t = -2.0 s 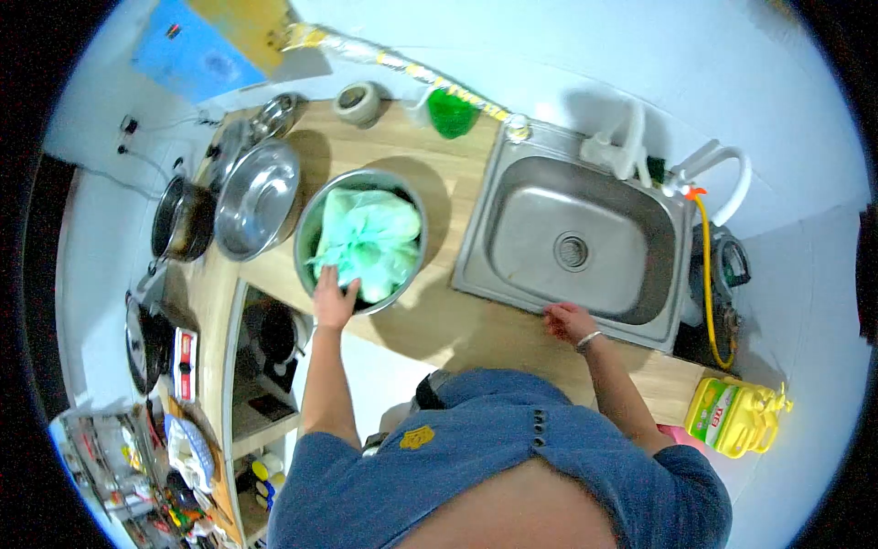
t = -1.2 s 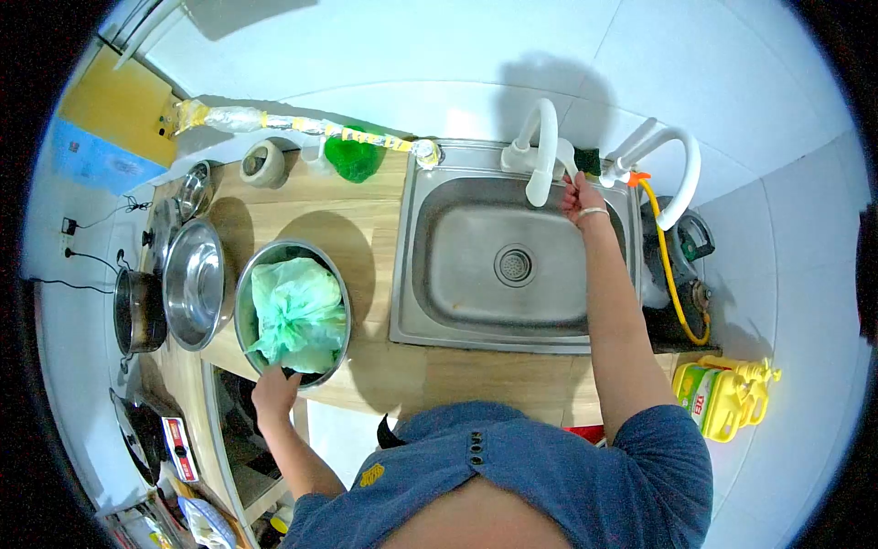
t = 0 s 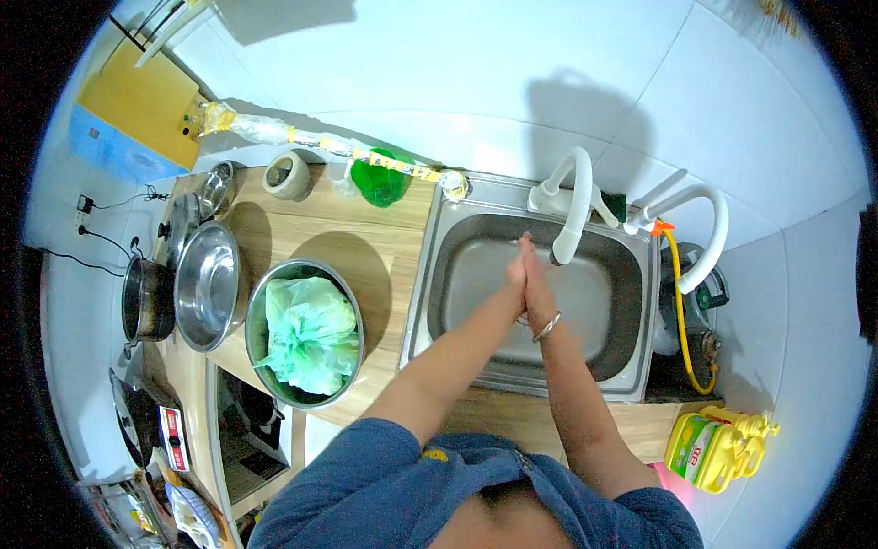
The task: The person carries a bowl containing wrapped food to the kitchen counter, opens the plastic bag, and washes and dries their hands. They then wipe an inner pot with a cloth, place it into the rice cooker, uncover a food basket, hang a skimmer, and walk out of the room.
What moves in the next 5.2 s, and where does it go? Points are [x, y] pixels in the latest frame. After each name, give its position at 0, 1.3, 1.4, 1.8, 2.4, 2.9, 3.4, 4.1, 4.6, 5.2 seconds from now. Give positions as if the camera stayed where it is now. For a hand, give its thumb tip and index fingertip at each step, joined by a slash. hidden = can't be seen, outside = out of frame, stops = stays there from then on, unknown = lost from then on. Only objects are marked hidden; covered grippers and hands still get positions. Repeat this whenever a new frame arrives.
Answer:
left hand: [527, 236]/[545, 250] [535, 236]/[551, 245] [532, 234]/[546, 245] [537, 247]/[558, 255] [559, 258]/[565, 265] [534, 237]/[560, 242] [536, 244]/[558, 241] [528, 240]/[546, 241] [529, 241]/[541, 254] [538, 250]/[550, 258]
right hand: [536, 246]/[527, 243] [533, 270]/[528, 256] [533, 266]/[530, 253] [550, 228]/[541, 228] [501, 301]/[499, 291] [546, 209]/[535, 217] [525, 245]/[531, 231] [532, 246]/[528, 243] [548, 238]/[541, 256] [494, 290]/[498, 284]

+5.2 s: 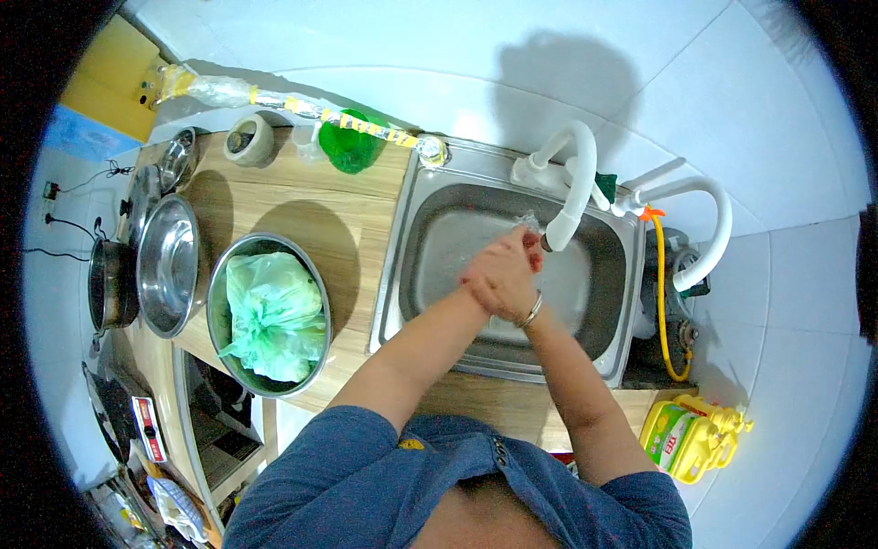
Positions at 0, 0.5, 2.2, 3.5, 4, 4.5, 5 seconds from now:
white faucet lever: [598, 195] [596, 192] [586, 213] hidden hidden hidden hidden
left hand: [523, 229]/[535, 237] [533, 224]/[537, 241] [455, 382]/[448, 358] outside outside outside outside
right hand: [475, 273]/[480, 265] [589, 217]/[597, 209] [500, 303]/[501, 292] [225, 513]/[225, 506] outside outside outside

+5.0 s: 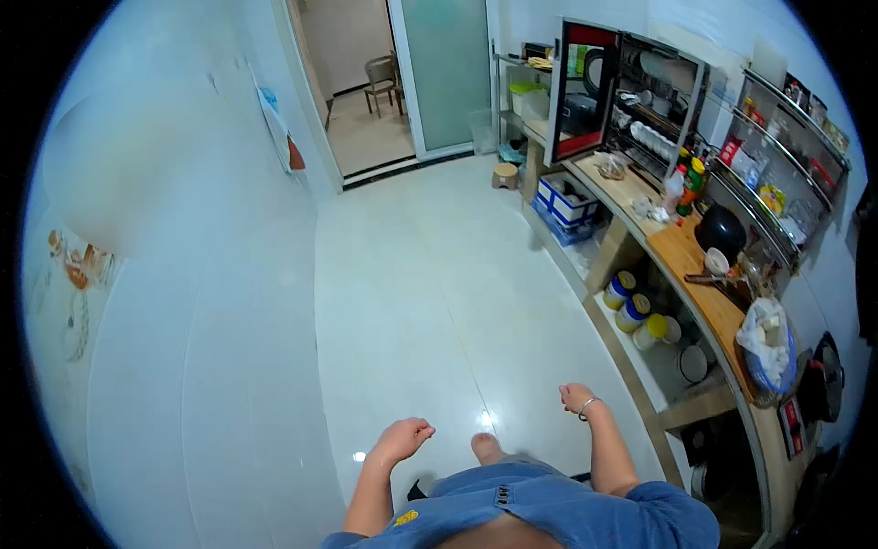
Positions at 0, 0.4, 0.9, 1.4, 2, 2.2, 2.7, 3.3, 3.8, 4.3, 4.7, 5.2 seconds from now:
light blue and brown apron: [281, 132] [281, 132] [281, 132] [281, 132] [281, 132] [281, 132] [271, 123] [290, 110] [278, 109] [293, 99] [274, 122] [278, 114]
left hand: [432, 431]/[429, 432] [386, 341]/[387, 341] [330, 243]/[329, 244] [331, 159]/[330, 157] [295, 135]/[292, 135] [290, 123]/[288, 124] [278, 118]/[275, 124] [301, 99]/[297, 98] [279, 97]/[282, 97] [298, 110]/[300, 109] [293, 111]/[297, 113] [288, 103]/[294, 103]
right hand: [558, 389]/[564, 401] [501, 306]/[507, 311] [424, 214]/[430, 219] [418, 166]/[422, 169] [353, 136]/[356, 139] [345, 128]/[348, 131] [328, 117]/[329, 119] [286, 111]/[287, 114] [287, 100]/[285, 103] [294, 84]/[292, 86] [284, 106]/[285, 104] [290, 102]/[289, 101]

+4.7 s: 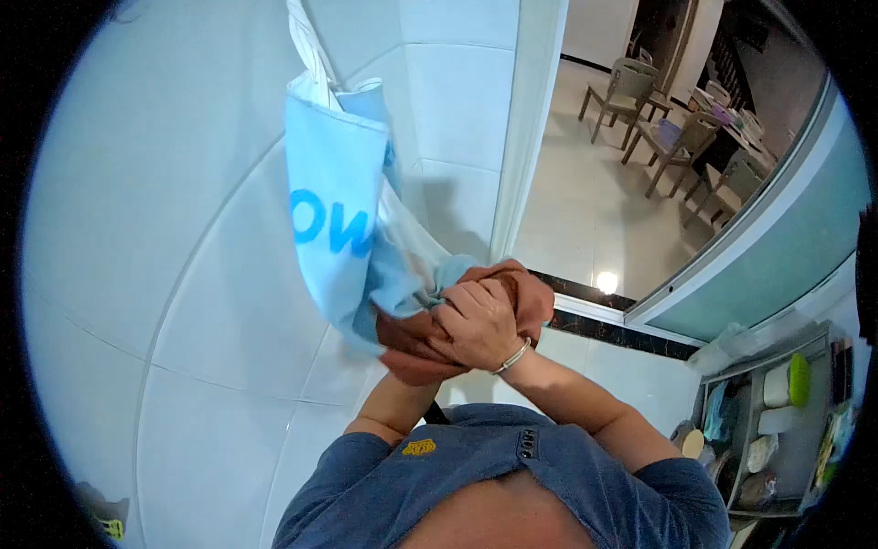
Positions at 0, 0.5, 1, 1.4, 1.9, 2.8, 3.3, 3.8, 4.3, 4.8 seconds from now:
light blue and brown apron: [384, 254] [408, 224] [401, 232] [409, 245] [393, 245] [380, 238] hidden hidden hidden hidden
left hand: [470, 284]/[482, 282] [463, 259]/[490, 261] [450, 268]/[475, 267] [488, 292]/[506, 294] [456, 272]/[475, 277] [462, 284]/[467, 291] [575, 461]/[569, 464] [659, 543]/[651, 545] outside unknown
right hand: [434, 328]/[442, 313] [472, 278]/[473, 250] [534, 249]/[537, 222] [509, 187]/[488, 185] [527, 278]/[525, 254] [554, 428]/[549, 419] outside outside unknown

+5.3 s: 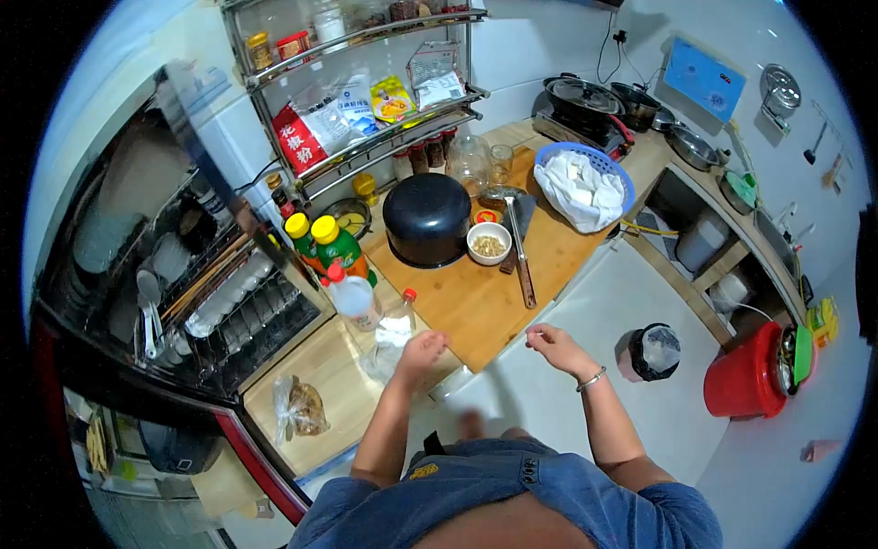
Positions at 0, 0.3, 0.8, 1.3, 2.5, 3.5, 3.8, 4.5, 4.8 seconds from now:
black rice cooker inner pot: [427, 218] [427, 218] [427, 210] [427, 209] [445, 317] outside outside hidden hidden
left hand: [440, 337]/[446, 338] [404, 248]/[404, 251] [388, 201]/[401, 218] [384, 216]/[384, 215] [398, 378]/[372, 365] unknown
right hand: [529, 338]/[527, 338] [502, 232]/[500, 239] [460, 179]/[455, 188] [478, 187]/[467, 193] [490, 255]/[469, 261] outside outside unknown

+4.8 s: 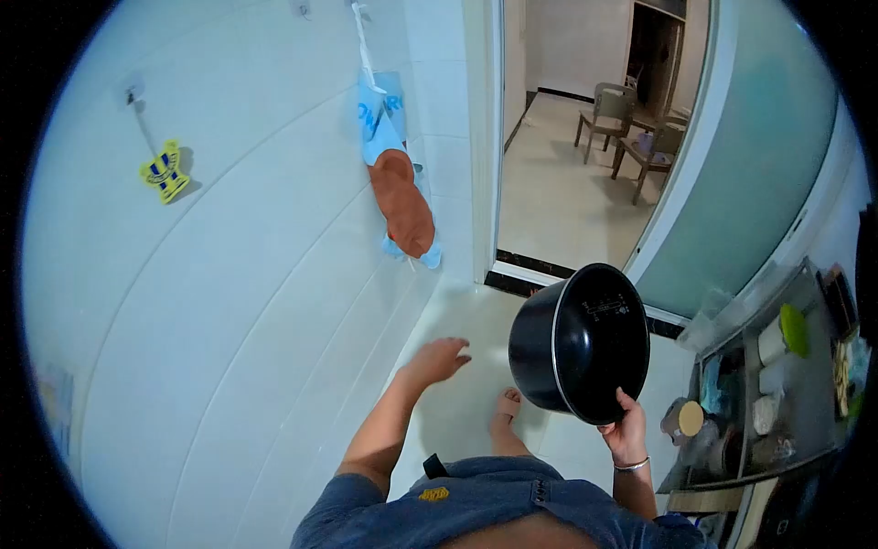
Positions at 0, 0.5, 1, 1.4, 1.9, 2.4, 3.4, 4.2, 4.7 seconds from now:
black rice cooker inner pot: [580, 344] [556, 217] [530, 196] [514, 189] [529, 183] [542, 180] [521, 139] [527, 157] [467, 154]
light blue and brown apron: [399, 192] [399, 192] [364, 178] [370, 179] [435, 135] [444, 131] [423, 138] [438, 125] [408, 120]
left hand: [468, 359]/[465, 345] [459, 203]/[454, 200] [410, 220]/[401, 220] [418, 200]/[412, 207] [465, 162]/[488, 169] [492, 177]/[497, 176] [480, 140]/[475, 125] [480, 111]/[487, 114] [472, 132]/[486, 139]
right hand: [620, 388]/[611, 389] [590, 241]/[586, 242] [555, 210]/[552, 215] [541, 202]/[537, 207] [553, 199]/[550, 203] [555, 209]/[554, 210] [540, 163]/[538, 162] [545, 175]/[549, 172] [506, 159]/[503, 157]

